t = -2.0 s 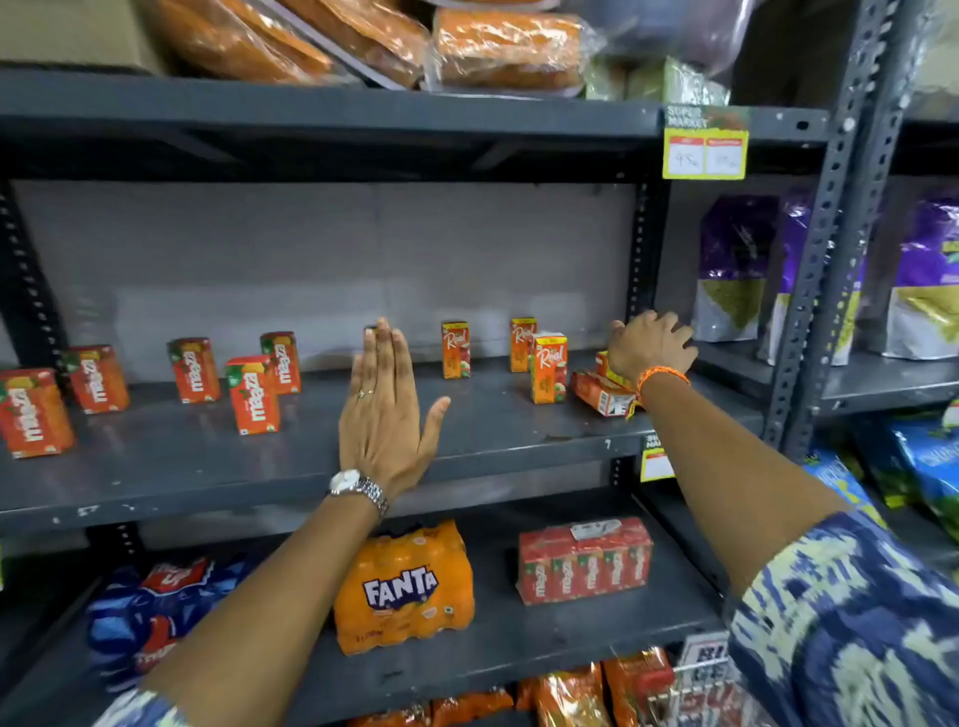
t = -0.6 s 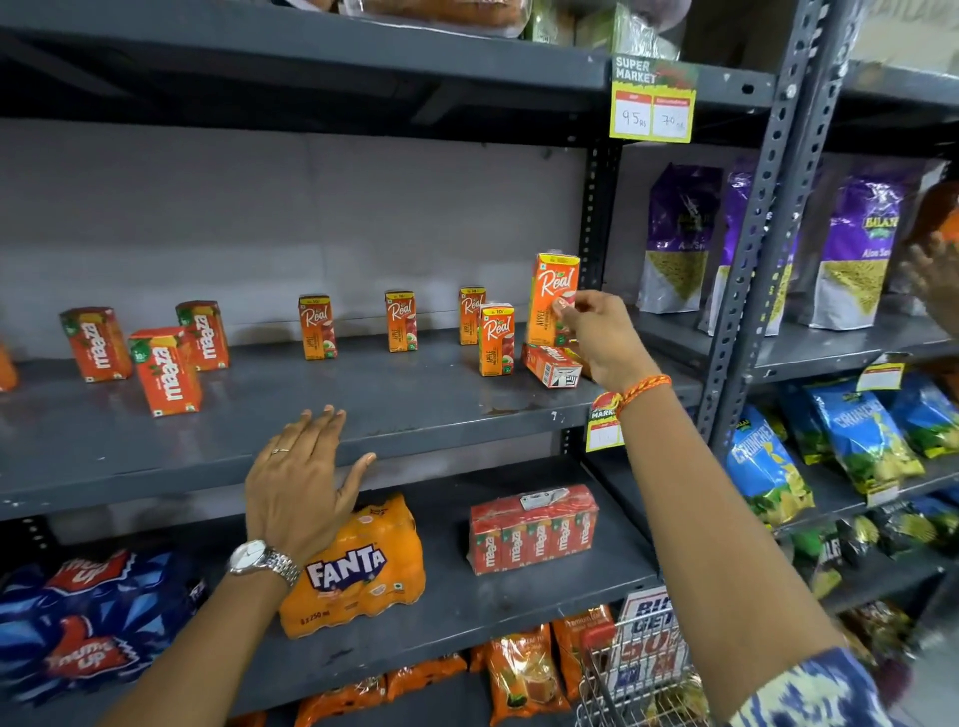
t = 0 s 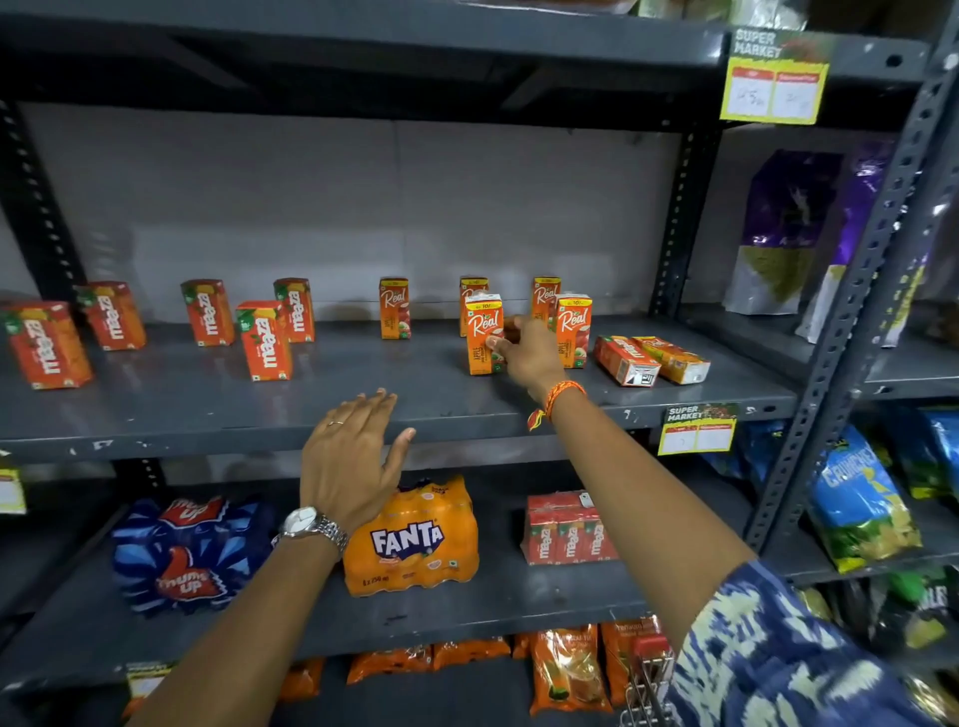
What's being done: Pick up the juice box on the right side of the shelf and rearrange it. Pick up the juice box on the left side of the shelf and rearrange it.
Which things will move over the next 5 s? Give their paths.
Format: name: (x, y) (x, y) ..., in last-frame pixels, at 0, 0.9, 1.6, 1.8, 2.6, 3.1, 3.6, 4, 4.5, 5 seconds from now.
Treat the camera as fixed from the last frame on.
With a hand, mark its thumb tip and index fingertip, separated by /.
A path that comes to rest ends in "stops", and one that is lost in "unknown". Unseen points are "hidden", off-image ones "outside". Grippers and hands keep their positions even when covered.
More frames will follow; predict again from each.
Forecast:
red Maaza juice box: (625, 361) (616, 354) (635, 345) (638, 324) (281, 323) (169, 346) stops
orange Real juice box: (673, 360) (673, 360) (673, 360) (673, 360) (673, 360) (673, 360) (673, 360) (673, 360) (673, 360) (644, 348)
left hand: (406, 430)/(384, 404) (411, 431)/(387, 403) (412, 429)/(388, 402) (413, 429)/(388, 400) (144, 447)/(121, 421) (82, 464)/(86, 423) (82, 470)/(85, 418) (233, 463)/(210, 413) (419, 446)/(401, 396) (424, 446)/(408, 403)
right hand: (489, 339)/(495, 332) (628, 349)/(656, 359) (648, 343)/(654, 342) (641, 336)/(640, 332) (273, 351)/(284, 333) (152, 368)/(192, 351) (163, 369)/(191, 353) (343, 309)/(350, 277) (636, 319)/(655, 317) (659, 354)/(692, 344)

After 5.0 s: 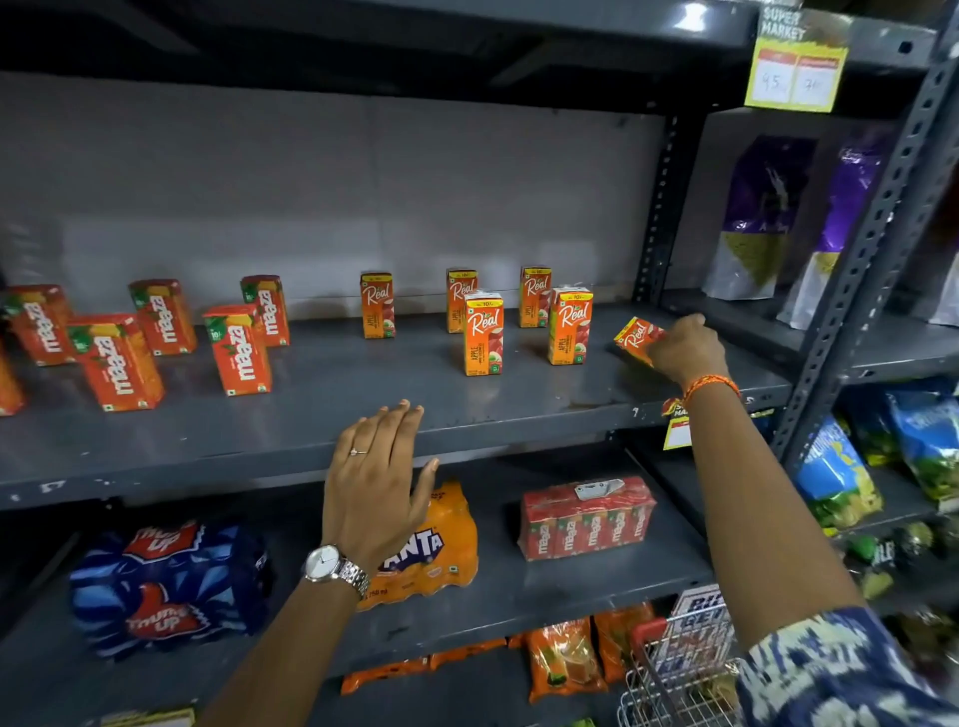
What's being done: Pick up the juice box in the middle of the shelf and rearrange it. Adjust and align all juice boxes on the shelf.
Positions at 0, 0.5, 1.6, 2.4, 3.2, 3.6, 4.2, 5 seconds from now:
orange Real juice box: (644, 342) (663, 289) (391, 334) (391, 341) stops
left hand: (430, 459)/(408, 413) (431, 459)/(408, 412) (343, 469)/(314, 423) (391, 373)/(363, 345) (393, 360)/(366, 338) (395, 369)/(357, 339) (419, 450)/(379, 412) (287, 434)/(276, 417)
right hand: (660, 347)/(691, 335) (666, 308)/(676, 298) (401, 359)/(413, 333) (492, 362)/(514, 323) (482, 357)/(492, 337) (497, 354)/(511, 329) (565, 343)/(571, 318) (571, 316)/(621, 268)

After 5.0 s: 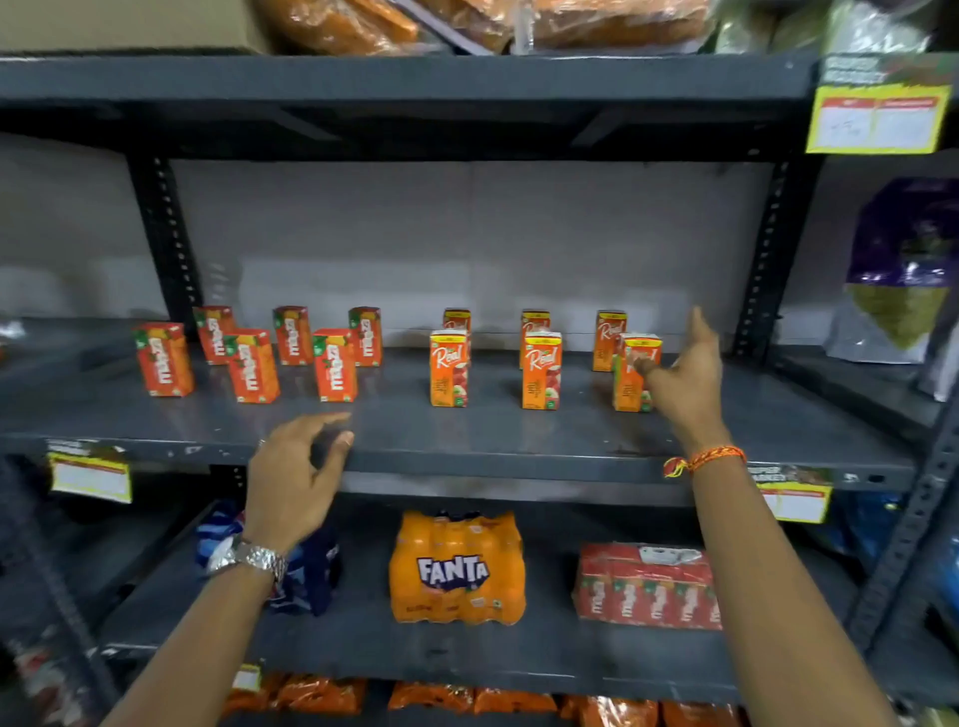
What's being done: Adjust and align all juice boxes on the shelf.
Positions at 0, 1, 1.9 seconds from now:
left hand: (348, 434)/(346, 420) (261, 386)/(260, 375) (254, 383)/(254, 370)
right hand: (630, 360)/(691, 315) (322, 389)/(351, 363) (320, 388)/(354, 368)

